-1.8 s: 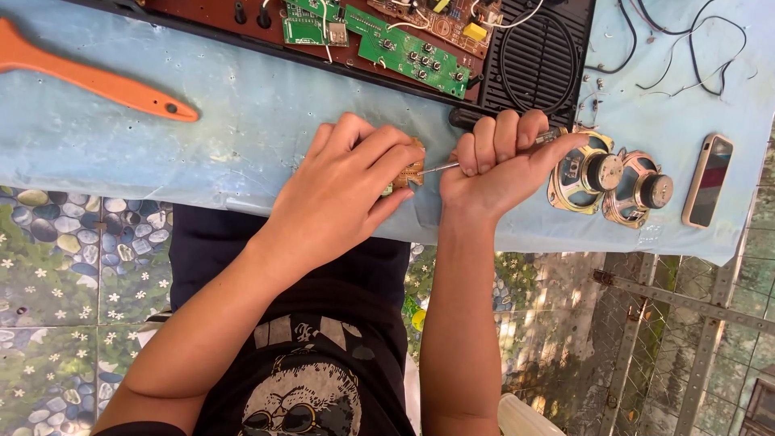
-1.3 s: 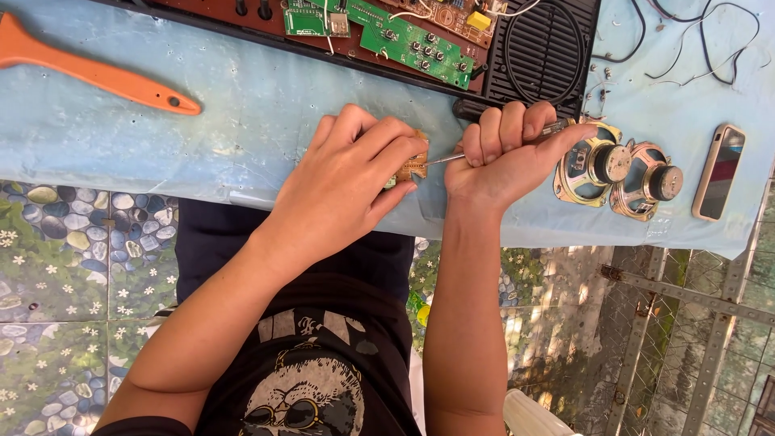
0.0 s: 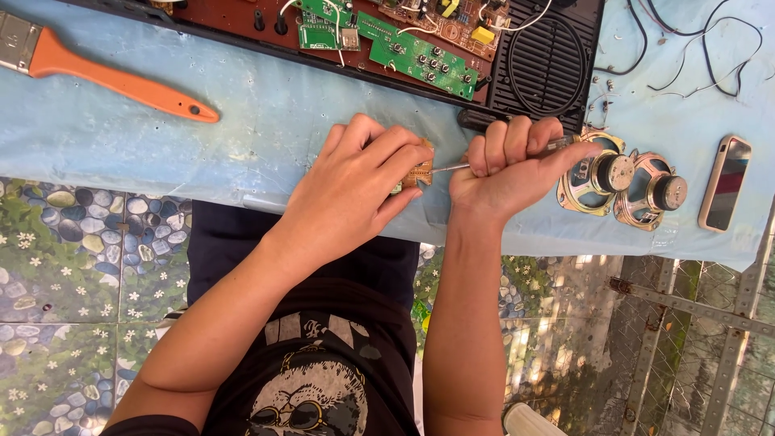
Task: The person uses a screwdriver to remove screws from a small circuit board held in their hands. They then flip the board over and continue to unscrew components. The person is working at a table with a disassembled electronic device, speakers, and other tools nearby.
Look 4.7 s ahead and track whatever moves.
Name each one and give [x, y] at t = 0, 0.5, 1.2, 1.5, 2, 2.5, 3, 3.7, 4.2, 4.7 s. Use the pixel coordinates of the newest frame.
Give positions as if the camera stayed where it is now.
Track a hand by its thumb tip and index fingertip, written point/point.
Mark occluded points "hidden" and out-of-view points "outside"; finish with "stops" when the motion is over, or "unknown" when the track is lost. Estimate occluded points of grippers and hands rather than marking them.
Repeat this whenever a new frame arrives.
small brown circuit board: [403, 166] [408, 160] [405, 143] [405, 141] [404, 138] [405, 137] [404, 137] [405, 136] [410, 142] [409, 142]
clear-handled screwdriver with brass cap: [511, 155] [518, 158] [507, 146] [502, 146] [508, 148] [495, 150] [500, 150] [502, 151] [516, 151] [510, 147]
left hand: [415, 193]/[424, 156] [418, 186]/[426, 154] [417, 169]/[428, 139] [417, 167]/[426, 138] [417, 158]/[423, 138] [420, 156]/[420, 140] [418, 159]/[421, 139] [420, 157]/[423, 137] [417, 170]/[427, 143] [419, 168]/[428, 139]
right hand: [599, 154]/[531, 157] [605, 161]/[534, 163] [585, 162]/[506, 161] [578, 160]/[500, 161] [584, 165]/[510, 161] [564, 168]/[494, 167] [569, 170]/[501, 163] [570, 175]/[500, 164] [597, 166]/[519, 164] [586, 164]/[508, 160]

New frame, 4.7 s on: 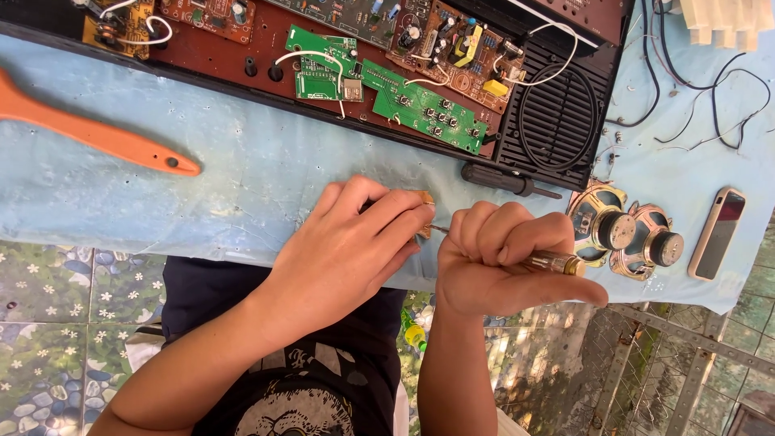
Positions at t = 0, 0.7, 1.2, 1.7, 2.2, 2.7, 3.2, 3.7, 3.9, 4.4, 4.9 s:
small brown circuit board: [402, 212] [400, 212] [400, 213] [400, 223] [425, 292] [442, 311] [439, 318] [433, 314] [430, 315] [421, 333] [426, 347]
clear-handled screwdriver with brass cap: [511, 251] [511, 250] [509, 264] [539, 291] [540, 302] [486, 335] [477, 332] [475, 336] [469, 335] [463, 354] [459, 370]
left hand: [411, 239]/[423, 213] [408, 238]/[419, 214] [408, 240]/[418, 217] [412, 258]/[422, 216] [451, 331]/[462, 277] [451, 362]/[462, 313] [427, 335]/[439, 317] [429, 338]/[429, 334] [417, 338]/[421, 339] [415, 355]/[412, 357] [426, 384]/[414, 376]
right hand: [594, 295]/[508, 259] [598, 301]/[514, 262] [595, 322]/[517, 273] [633, 369]/[547, 304] [529, 281]/[520, 263] [453, 344]/[462, 245] [421, 368]/[444, 252] [403, 363]/[433, 246] [396, 358]/[434, 246] [389, 342]/[441, 272] [414, 357]/[443, 277]

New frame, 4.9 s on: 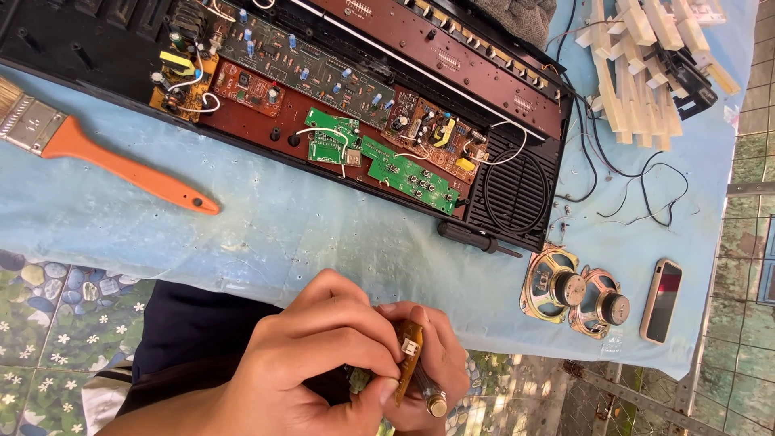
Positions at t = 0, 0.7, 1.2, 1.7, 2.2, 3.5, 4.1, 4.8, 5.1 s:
small brown circuit board: [400, 360] [405, 354] [406, 355] [401, 361] [406, 362] [373, 276] [371, 272] stops
clear-handled screwdriver with brass cap: [426, 389] [433, 388] [433, 394] [431, 403] [445, 391] [465, 289] [468, 283] [467, 267] [466, 271]
left hand: [399, 375]/[389, 375] [398, 391]/[401, 381] [380, 397]/[395, 365] [394, 397]/[394, 368] [395, 433]/[388, 368] [392, 299]/[393, 265] [395, 292]/[396, 261] stops
right hand: [388, 376]/[416, 308] [394, 357]/[408, 313] [374, 395]/[438, 314] [382, 392]/[436, 318] [386, 404]/[432, 304] [543, 295]/[490, 294] [544, 287]/[495, 276] [541, 261]/[501, 243] [540, 266]/[494, 264]

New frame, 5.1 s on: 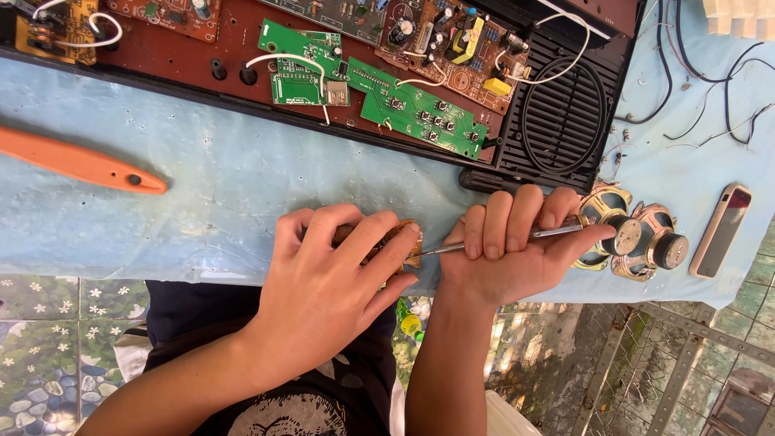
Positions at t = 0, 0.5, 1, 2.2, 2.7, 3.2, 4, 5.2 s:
clear-handled screwdriver with brass cap: [504, 239] [506, 245] [502, 246] [507, 250] [510, 250] [513, 266] [513, 258] [510, 245]
right hand: [607, 234]/[542, 230] [604, 241]/[544, 233] [601, 245]/[542, 236] [617, 264]/[549, 233] [620, 258]/[552, 238] [618, 290]/[552, 268] [618, 276]/[553, 255] [616, 243]/[554, 236]

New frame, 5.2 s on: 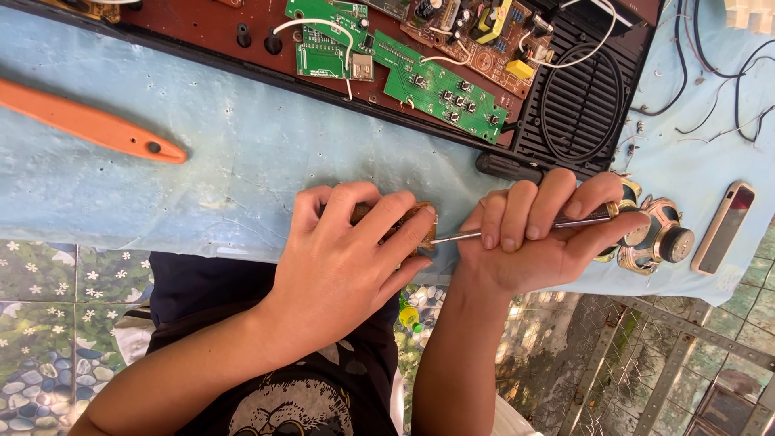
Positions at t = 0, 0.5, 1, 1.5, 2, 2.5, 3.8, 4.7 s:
small brown circuit board: [396, 226] [395, 226] [397, 226] [398, 225] [400, 227] [408, 258] [443, 379] [442, 391]
clear-handled screwdriver with brass cap: [527, 228] [526, 218] [528, 217] [515, 247] [523, 251] [562, 332] [514, 428] outside
left hand: [425, 249]/[420, 216] [425, 247]/[418, 216] [425, 248]/[420, 215] [428, 237]/[415, 219] [430, 249]/[419, 218] [439, 293]/[432, 236] outside/[476, 394] outside/[471, 401]
right hand: [635, 227]/[573, 219] [639, 212]/[567, 204] [637, 214]/[564, 205] [622, 272]/[526, 242] [629, 277]/[527, 248] [573, 279]/[560, 284] [481, 382]/[483, 359] [485, 389]/[480, 368]

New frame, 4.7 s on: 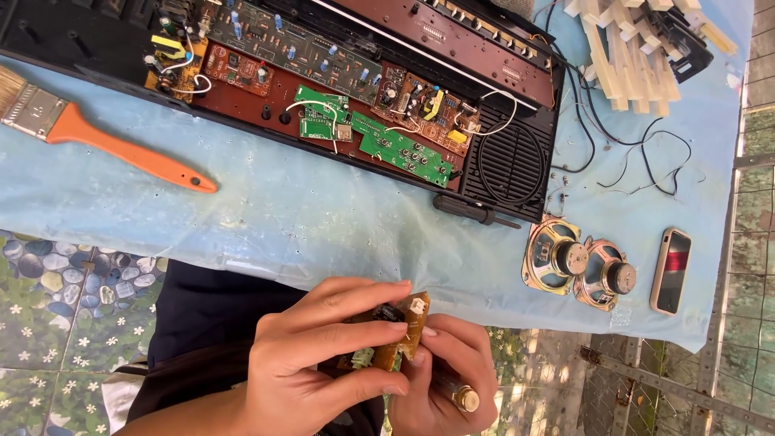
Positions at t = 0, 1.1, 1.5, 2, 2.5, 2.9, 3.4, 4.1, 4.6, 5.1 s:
small brown circuit board: [387, 335] [389, 337] [381, 324] [360, 308] [329, 265] [322, 257] [351, 285] [366, 215] [366, 224] [365, 226]
clear-handled screwdriver with brass cap: [446, 384] [451, 378] [465, 362] [497, 285] [554, 23] [440, 299] [423, 335] [557, 160] [494, 243] [446, 233]
left hand: [409, 385]/[400, 323] [409, 388]/[402, 332] [405, 369]/[402, 323] [389, 350]/[383, 302] [353, 304]/[350, 261] [339, 302]/[341, 253] [367, 332]/[370, 283] [381, 249]/[406, 192] [360, 262]/[371, 199] [354, 260]/[366, 208]
right hand: [423, 343]/[422, 331] [423, 346]/[420, 339] [446, 330]/[443, 329] [488, 247]/[480, 253] outside [398, 260]/[399, 252] [384, 296]/[391, 290] [600, 122]/[531, 141] [568, 268]/[525, 242] [512, 255]/[460, 242]

